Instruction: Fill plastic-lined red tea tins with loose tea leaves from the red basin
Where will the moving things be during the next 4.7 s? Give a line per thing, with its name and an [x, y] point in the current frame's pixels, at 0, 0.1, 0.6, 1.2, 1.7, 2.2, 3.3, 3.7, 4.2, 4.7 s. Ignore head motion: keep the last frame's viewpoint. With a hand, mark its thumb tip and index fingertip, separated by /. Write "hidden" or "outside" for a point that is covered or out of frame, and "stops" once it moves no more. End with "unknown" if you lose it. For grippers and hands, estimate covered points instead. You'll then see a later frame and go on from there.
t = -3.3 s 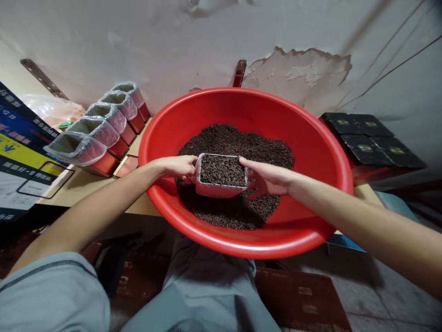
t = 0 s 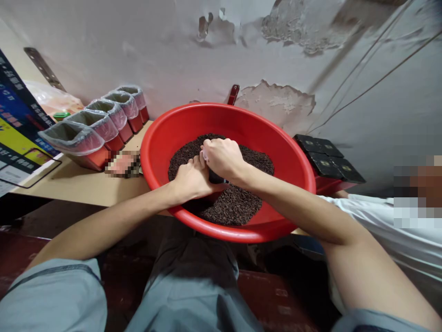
plastic-lined red tea tin: [218, 177] [218, 178] [210, 189] [213, 184] [211, 183] [213, 181] [209, 182] [210, 180] [210, 180] [210, 184]
black tin lid with gold emblem: hidden hidden hidden hidden hidden hidden hidden [128, 161] [117, 151] [211, 173]
left hand: [228, 186]/[212, 163] [228, 186]/[211, 162] [196, 196]/[214, 163] [229, 203]/[207, 159] [204, 197]/[215, 159] [205, 192]/[212, 162] [205, 192]/[211, 185] [131, 164]/[128, 164] [119, 154]/[119, 155] [214, 165]/[213, 158]
right hand: [203, 148]/[206, 152] [204, 148]/[207, 152] [210, 171]/[189, 160] [201, 157]/[195, 137] [207, 158]/[197, 149] [218, 194]/[209, 168] [215, 193]/[205, 173] [216, 182]/[207, 178] [223, 187]/[213, 178] [230, 185]/[243, 150]

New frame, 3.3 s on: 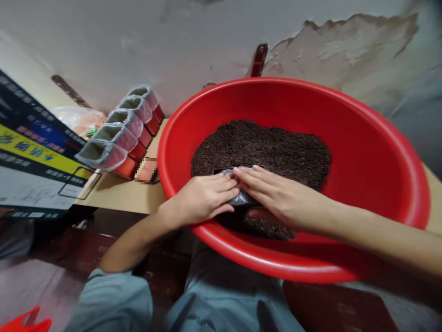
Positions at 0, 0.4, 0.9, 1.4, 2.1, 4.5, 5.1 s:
plastic-lined red tea tin: [238, 194] [244, 183] [240, 183] [236, 192] [234, 195] [422, 131] hidden
black tin lid with gold emblem: hidden [151, 168] [138, 161] [237, 179] [235, 184] outside hidden
left hand: [234, 208]/[241, 197] [153, 171]/[151, 170] [140, 164]/[141, 165] [243, 176]/[241, 164] [246, 199]/[236, 161] [235, 176]/[239, 162] [245, 187]/[256, 170]
right hand: [247, 206]/[232, 182] [247, 193]/[234, 186] [258, 199]/[242, 188] [268, 197]/[289, 154] [243, 208]/[239, 161] [402, 126]/outside unknown

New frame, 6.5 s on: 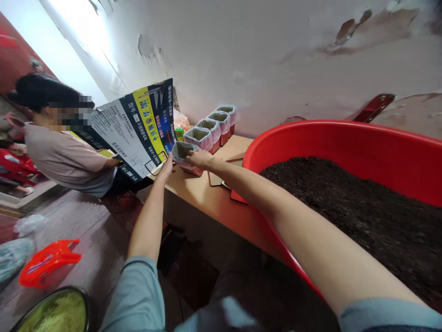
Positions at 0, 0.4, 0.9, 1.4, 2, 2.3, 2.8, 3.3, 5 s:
plastic-lined red tea tin: [188, 158] [267, 100] [397, 150] [400, 160] stops
left hand: [170, 150]/[177, 158] [213, 146]/[207, 126] [335, 185]/[344, 178] [313, 169]/[291, 167] [307, 180]/[297, 177] [315, 176]/[310, 177] [374, 129]/[374, 132] [435, 122]/outside [325, 191]/[315, 191]
right hand: [190, 162]/[187, 161] [281, 131]/[290, 129] [410, 164]/[432, 175] [384, 168]/[381, 160] [340, 181]/[326, 179] [335, 179]/[318, 180] [405, 134]/[374, 136] unknown

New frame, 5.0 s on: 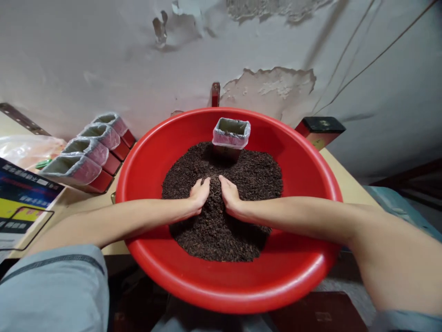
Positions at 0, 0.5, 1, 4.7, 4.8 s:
right hand: [219, 174]/[213, 178] [239, 117]/[230, 121] [253, 93]/[242, 104] [243, 89]/[239, 95] [242, 97]/[241, 101]

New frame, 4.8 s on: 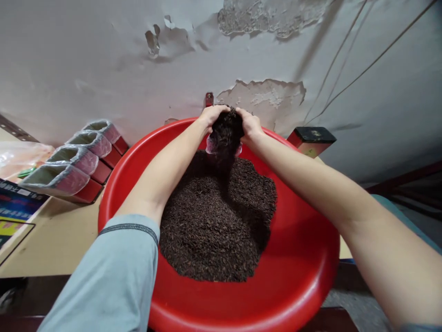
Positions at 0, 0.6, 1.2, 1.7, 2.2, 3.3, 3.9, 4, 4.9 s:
plastic-lined red tea tin: [224, 151] [223, 147] [222, 144] [219, 146] [216, 149] [209, 153] [205, 151] [204, 150] [203, 153]
left hand: [230, 111]/[232, 111] [208, 146]/[214, 139] [184, 181]/[188, 170] [182, 183]/[186, 169] [182, 186]/[185, 172] [183, 188]/[186, 174] [177, 186]/[182, 175] [175, 184]/[180, 175] [175, 182]/[179, 172]
right hand: [235, 108]/[234, 112] [222, 145]/[228, 121] [217, 156]/[223, 125] [212, 148]/[221, 127] [215, 152]/[223, 120] [207, 156]/[211, 121] [204, 154]/[207, 119] [209, 154]/[211, 126] [195, 188]/[190, 177]

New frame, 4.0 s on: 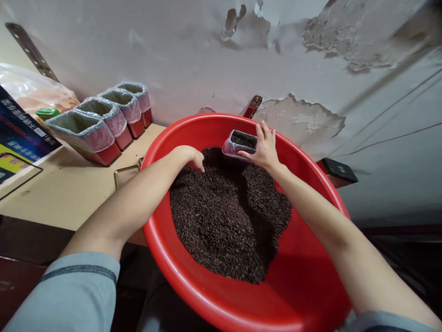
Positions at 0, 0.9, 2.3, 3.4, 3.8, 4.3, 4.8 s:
plastic-lined red tea tin: [241, 148] [240, 152] [240, 152] [240, 155] [237, 179] [237, 181] [242, 181]
left hand: [203, 173]/[206, 165] [204, 171]/[205, 162] [205, 168]/[206, 161] [206, 172]/[207, 163] [232, 159]/[232, 148] [231, 193]/[237, 146] [236, 169]/[227, 167]
right hand: [241, 154]/[254, 127] [216, 182]/[213, 170] [222, 235]/[218, 210] [242, 166]/[246, 132] [241, 194]/[243, 154] [234, 193]/[235, 159] [264, 158]/[253, 158]

